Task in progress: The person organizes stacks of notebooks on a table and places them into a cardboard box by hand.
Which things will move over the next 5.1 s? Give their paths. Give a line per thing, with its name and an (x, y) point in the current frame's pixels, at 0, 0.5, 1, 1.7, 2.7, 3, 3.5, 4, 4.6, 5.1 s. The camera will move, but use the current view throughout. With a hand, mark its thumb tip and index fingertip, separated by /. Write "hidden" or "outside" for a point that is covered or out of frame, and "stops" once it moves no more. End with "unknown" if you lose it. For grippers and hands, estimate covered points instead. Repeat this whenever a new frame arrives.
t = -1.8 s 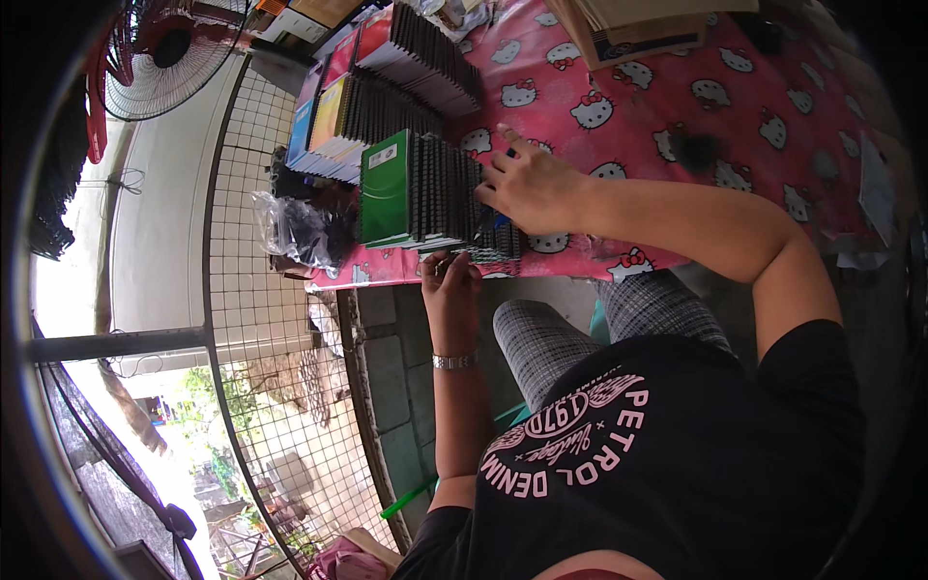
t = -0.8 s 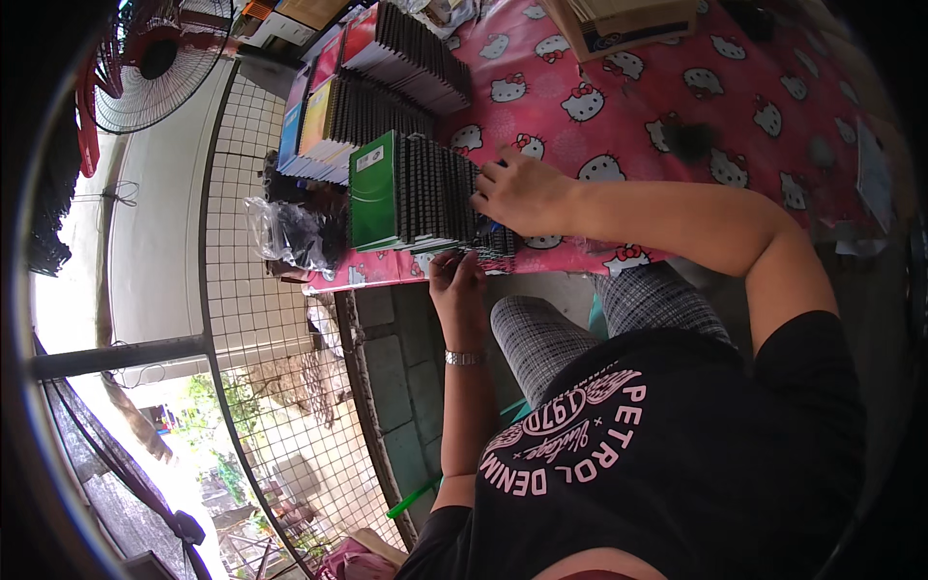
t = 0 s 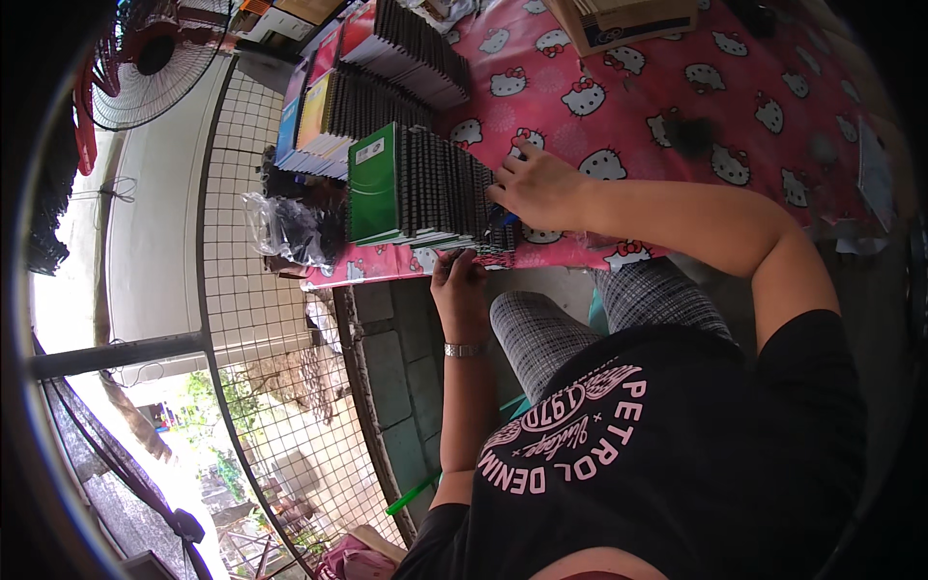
blue-handled pliers: (503, 222) (505, 223) (508, 227) (505, 240) (508, 241) (510, 242) (508, 246) (512, 247) stops
left hand: (469, 251)/(462, 250) (471, 252)/(460, 250) (479, 252)/(465, 252) (491, 252)/(474, 249) (498, 253)/(480, 253) (498, 258)/(479, 255) (502, 258)/(483, 255) (503, 259)/(486, 256) (511, 258)/(490, 257) (513, 260)/(493, 258)
right hand: (509, 203)/(508, 197) (510, 202)/(509, 196) (515, 208)/(511, 200) (519, 220)/(521, 217) (527, 224)/(528, 218) (524, 223)/(520, 214) (521, 224)/(519, 216) (526, 228)/(526, 222) (531, 234)/(534, 231) (536, 238)/(537, 232)

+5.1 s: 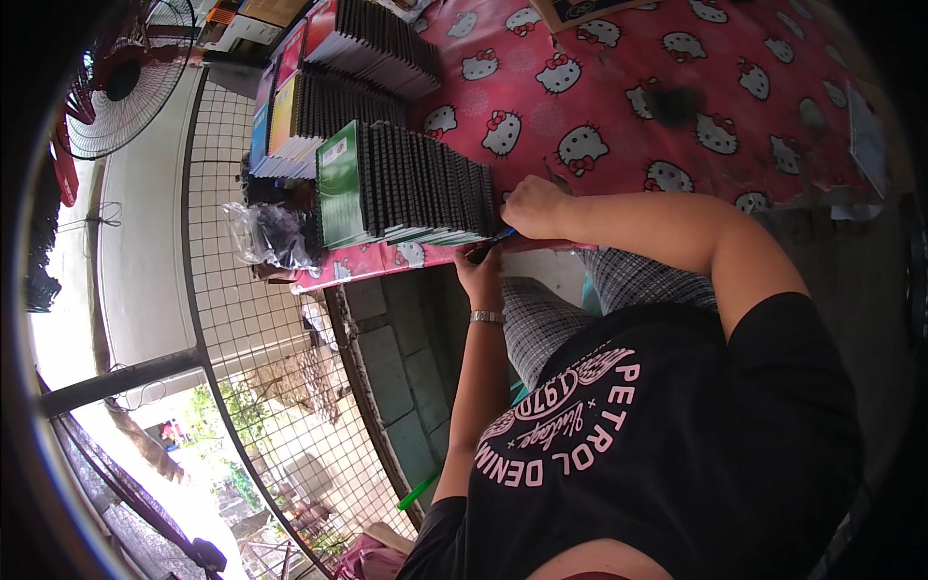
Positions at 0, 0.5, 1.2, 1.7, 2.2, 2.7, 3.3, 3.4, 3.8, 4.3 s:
blue-handled pliers: (503, 235) (504, 233) (506, 230) (509, 229) (507, 231) (529, 217) (552, 217) (540, 224) (450, 226) (428, 227)
left hand: (499, 246)/(478, 245) (496, 245)/(476, 243) (494, 243)/(473, 242) (495, 245)/(476, 244) (502, 243)/(480, 244) (457, 261)/(451, 261) (234, 230)/(240, 243) (226, 234)/(225, 243) (367, 184)/(342, 166) (385, 195)/(355, 168)
right hand: (521, 221)/(521, 215) (517, 218)/(519, 213) (519, 214)/(515, 205) (516, 217)/(521, 214) (516, 212)/(517, 204) (541, 220)/(531, 203) (560, 229)/(545, 199) (552, 230)/(536, 199) (453, 241)/(432, 199) (423, 257)/(418, 239)

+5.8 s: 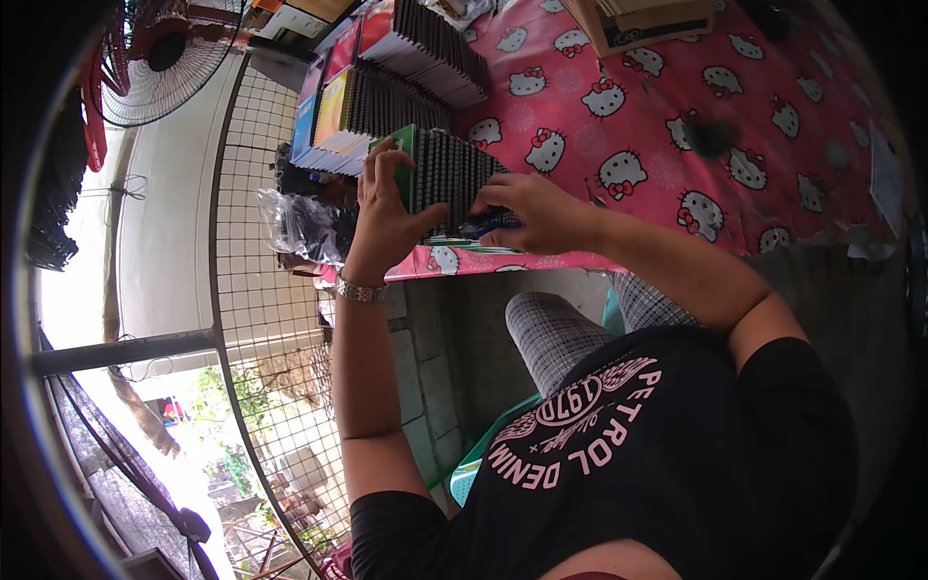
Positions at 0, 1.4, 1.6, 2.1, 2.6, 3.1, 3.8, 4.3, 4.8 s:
blue-handled pliers: (487, 225) (505, 238) (502, 227) (507, 225) (507, 239) (517, 245) (519, 236) (533, 232) (531, 238)
right hand: (480, 239)/(481, 211) (496, 252)/(499, 239) (497, 241)/(499, 217) (503, 239)/(502, 220) (509, 252)/(509, 237) (509, 251)/(513, 241) (524, 253)/(514, 228) (535, 250)/(528, 224) (536, 258)/(520, 227)

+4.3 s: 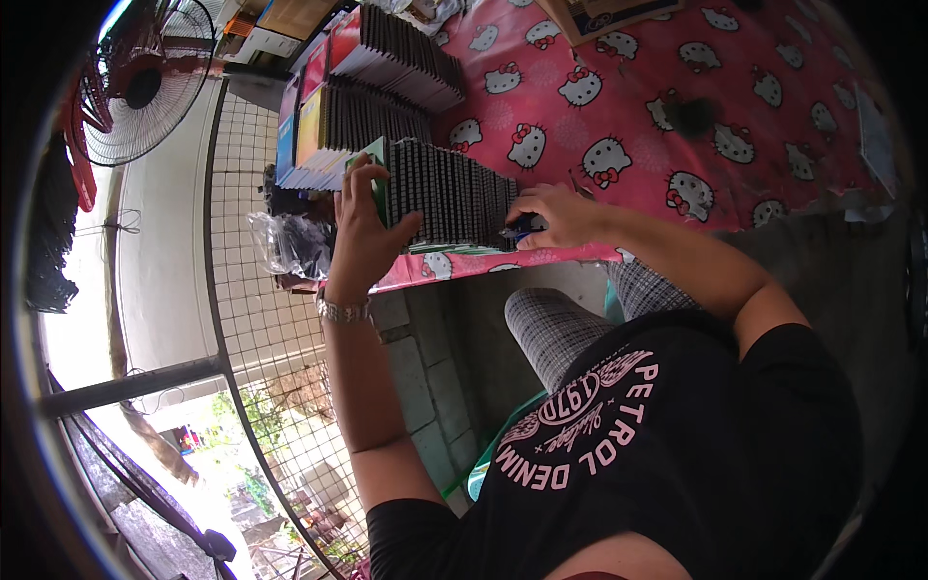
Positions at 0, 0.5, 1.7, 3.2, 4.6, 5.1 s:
blue-handled pliers: (522, 229) (520, 236) (510, 239) (522, 237) (528, 245) (551, 255)
left hand: (413, 216)/(390, 172) (463, 254)/(482, 226) (460, 247)/(484, 229) unknown
right hand: (526, 246)/(516, 221) (528, 254)/(508, 225) (515, 248)/(504, 227) (520, 256)/(520, 247) stops

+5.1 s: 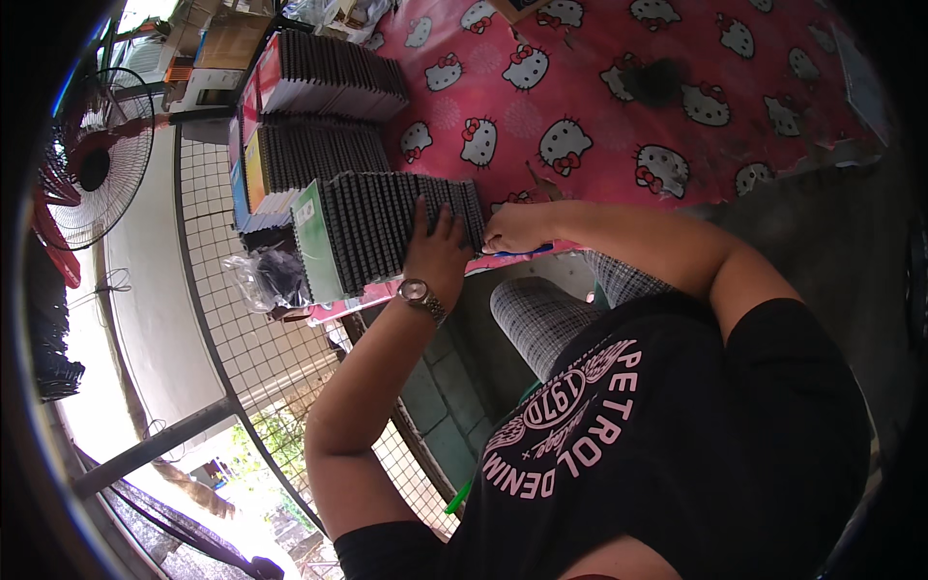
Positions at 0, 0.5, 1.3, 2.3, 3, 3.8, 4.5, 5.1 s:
stack of green spiral notebooks: (376, 232) (376, 232) (376, 232) (376, 232) (385, 217) (332, 149) (326, 136) (326, 136)
blue-handled pliers: (522, 251) (496, 249) (495, 249) (496, 248) (539, 184) stops
dark grey-green pad: (655, 83) (655, 83) (655, 83) (655, 83) (655, 83) (655, 83) (655, 83) (631, 62)
left hand: (458, 260)/(464, 249) (464, 257)/(470, 243) (466, 257)/(479, 237) (503, 297)/(505, 277) (464, 253)/(440, 249) (427, 196)/(390, 203) (487, 254)/(455, 241) (497, 150)/(428, 109)
right hand: (493, 264)/(492, 251) (505, 265)/(496, 251) (507, 262)/(488, 236) (512, 251)/(500, 233) (497, 234)/(490, 210) (441, 181)/(429, 169) (659, 143)/(664, 103) (604, 108)/(603, 81)

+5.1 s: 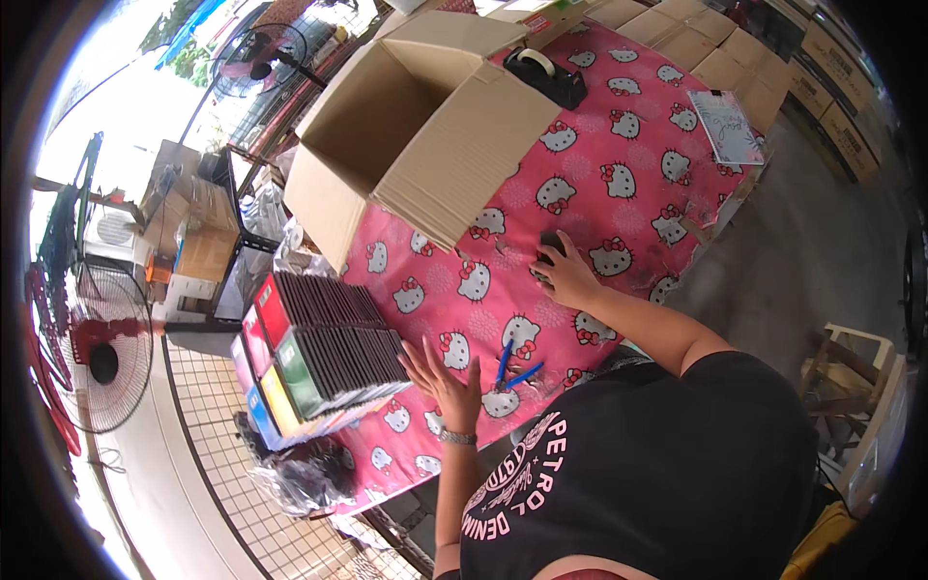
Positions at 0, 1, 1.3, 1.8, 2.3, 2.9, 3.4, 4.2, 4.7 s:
blue-handled pliers: (510, 373) (510, 373) (510, 373) (510, 373) (517, 372) (579, 157) (575, 157) (570, 157) (589, 166)
open cardboard box: (413, 130) (413, 124) (407, 135) (407, 128) (398, 142) (393, 140) (490, 144) (353, 528) outside
dark grey-green pad: (551, 246) (497, 344) (497, 344) (497, 344) (494, 354) (593, 146) (590, 147) (587, 147) (595, 148)
teal plastic stool: (571, 418) (571, 418) (650, 435) hidden hidden (624, 434) stops
left hand: (476, 356)/(420, 339) (436, 162)/(407, 148) (431, 161)/(404, 150) (436, 171)/(406, 172) (438, 181)/(410, 194) (439, 174)/(433, 178) (572, 203)/(566, 196) outside outside
right hand: (540, 289)/(534, 267) (569, 309)/(576, 278) (659, 443)/(680, 437) (589, 347)/(585, 326) (542, 390)/(495, 388) (590, 184)/(574, 166) (591, 191)/(581, 175) (581, 182)/(564, 165) (567, 266)/(540, 238)

